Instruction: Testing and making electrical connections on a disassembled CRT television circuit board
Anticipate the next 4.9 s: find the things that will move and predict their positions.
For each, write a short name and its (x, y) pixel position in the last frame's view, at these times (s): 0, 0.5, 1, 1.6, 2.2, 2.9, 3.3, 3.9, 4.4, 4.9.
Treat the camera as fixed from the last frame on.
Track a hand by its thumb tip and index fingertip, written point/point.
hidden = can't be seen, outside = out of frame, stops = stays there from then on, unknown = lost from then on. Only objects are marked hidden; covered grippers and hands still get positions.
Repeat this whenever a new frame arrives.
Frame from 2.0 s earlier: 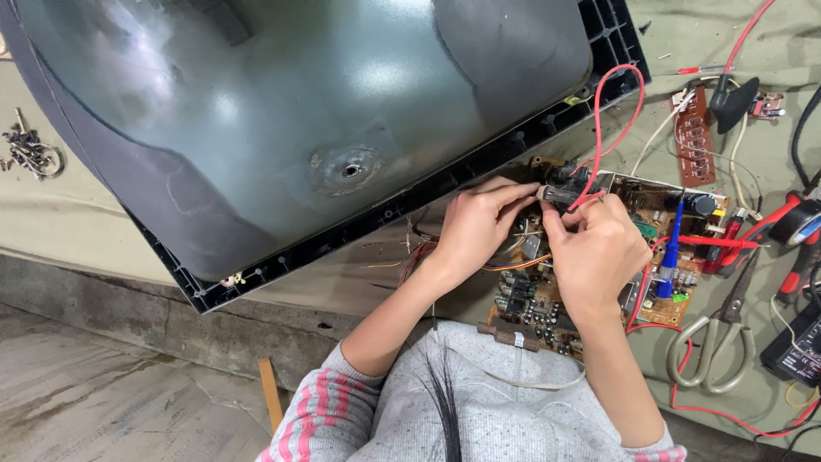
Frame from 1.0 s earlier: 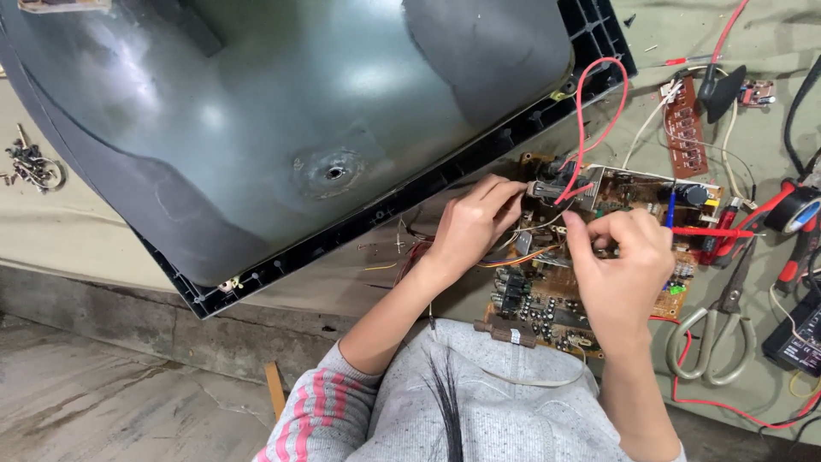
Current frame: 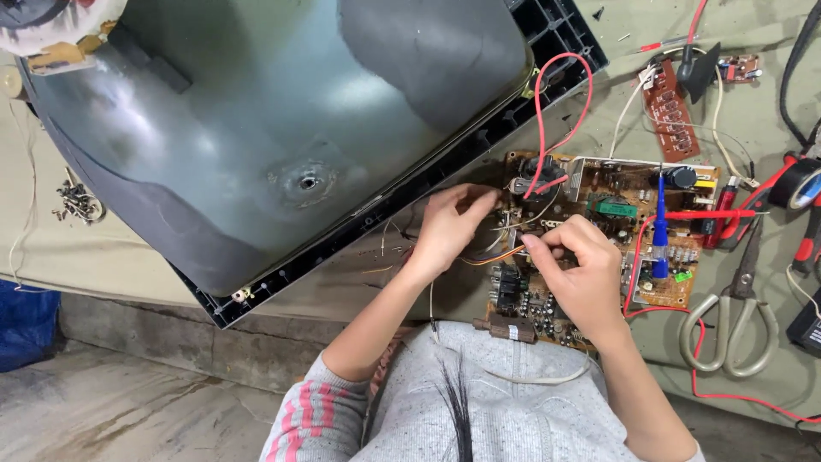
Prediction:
left hand: (494, 198)/(496, 194) (499, 189)/(495, 187) (487, 197)/(495, 190) (480, 190)/(477, 184) (487, 183)/(481, 176) (485, 194)/(479, 166) (493, 189)/(493, 176) (492, 200)/(481, 195) (463, 213)/(468, 221) (468, 211)/(480, 213)
right hand: (526, 235)/(541, 255) (524, 237)/(535, 256) (525, 240)/(538, 254) (529, 242)/(540, 256) (536, 239)/(541, 252) (558, 237)/(560, 248) (586, 249)/(582, 258) (596, 276)/(598, 287) (684, 359)/(684, 348) (736, 341)/(750, 330)

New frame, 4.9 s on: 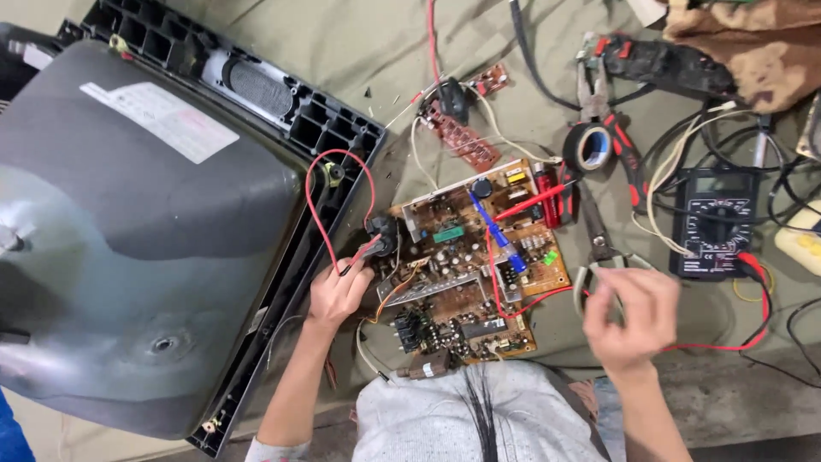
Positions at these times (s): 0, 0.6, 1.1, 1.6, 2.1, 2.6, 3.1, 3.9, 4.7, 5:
black electrical tape roll: (589, 148) (589, 148) (589, 148) (589, 148) (589, 148) (596, 140) (585, 114) (536, 24) stops
red lighter: (548, 198) (548, 198) (548, 198) (548, 198) (548, 198) (548, 198) (548, 198) (548, 198) (548, 198) (566, 169)
left hand: (363, 269)/(369, 267) (359, 256)/(344, 239) (373, 253)/(372, 252) (374, 256)/(346, 220) (373, 240)/(362, 231) (393, 205)/(383, 196) (329, 254)/(316, 245) (353, 263)/(344, 260) (343, 261)/(341, 261) (351, 260)/(347, 258)
right hand: (607, 282)/(604, 271) (503, 242)/(501, 233) (508, 242)/(505, 234) (531, 250)/(529, 232) (546, 227)/(545, 214) (588, 177)/(600, 175) (570, 144)/(585, 137) (578, 137)/(623, 81) (554, 181)/(556, 146) (565, 191)/(590, 182)

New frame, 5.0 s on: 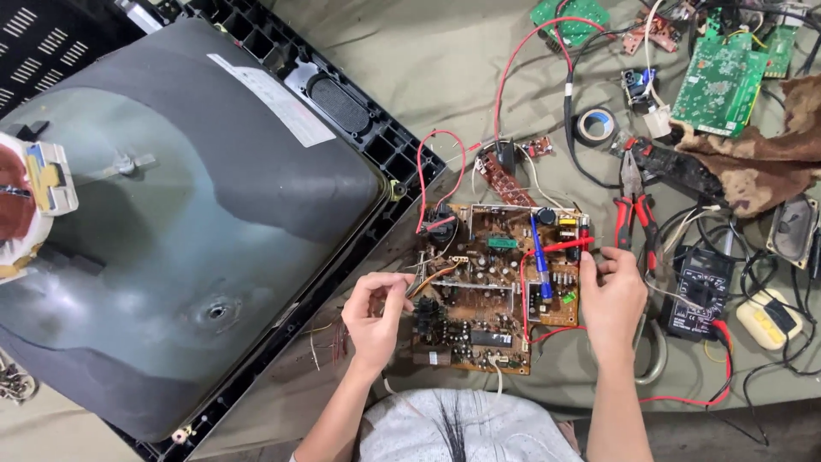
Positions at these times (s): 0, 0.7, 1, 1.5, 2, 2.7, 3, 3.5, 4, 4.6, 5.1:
red lighter: (585, 239) (605, 242) (677, 171) (657, 128) stops
blue screwdriver: (540, 259) (540, 259) (540, 259) (540, 265) (574, 199) (565, 129) (587, 126) (611, 342) (556, 432) (542, 449) (533, 442)
small brown circuit board with jacks: (536, 146) (536, 146) (536, 146) (536, 146) (536, 146) (536, 142) (565, 127) (546, 267) (496, 348) (480, 362) (471, 361)
left hand: (402, 282)/(401, 280) (453, 320)/(448, 289) (465, 306)/(469, 284) (488, 284)/(484, 280) (487, 277)/(487, 275) (490, 271)/(484, 268) (488, 270)/(481, 269) (500, 314)/(501, 278) (472, 370)/(476, 327) (457, 367)/(458, 355) (456, 357)/(449, 355)
right hand: (584, 257)/(603, 253) (616, 259)/(621, 240) (723, 202)/(760, 174) (536, 234)/(554, 208) (580, 215)/(581, 192) (551, 146)/(554, 140) (574, 139)/(581, 127) (570, 270)/(578, 266) (515, 353)/(524, 346) (506, 370)/(514, 361) (492, 371)/(502, 364)

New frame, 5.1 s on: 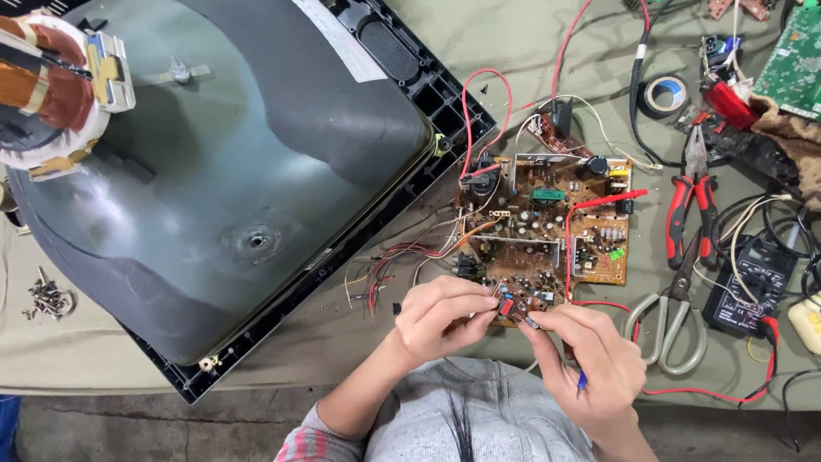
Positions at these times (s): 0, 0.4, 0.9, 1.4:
blue screwdriver: (581, 380) (589, 348) stops
small brown circuit board with jacks: (512, 307) (525, 279) (530, 274) (532, 275)
left hand: (493, 305)/(488, 299) (503, 284)/(501, 270) (510, 282)/(500, 269) (507, 287)/(506, 277)
right hand: (529, 325)/(542, 315) (545, 299)/(552, 287) (556, 285)/(563, 286) (557, 290)/(564, 295)

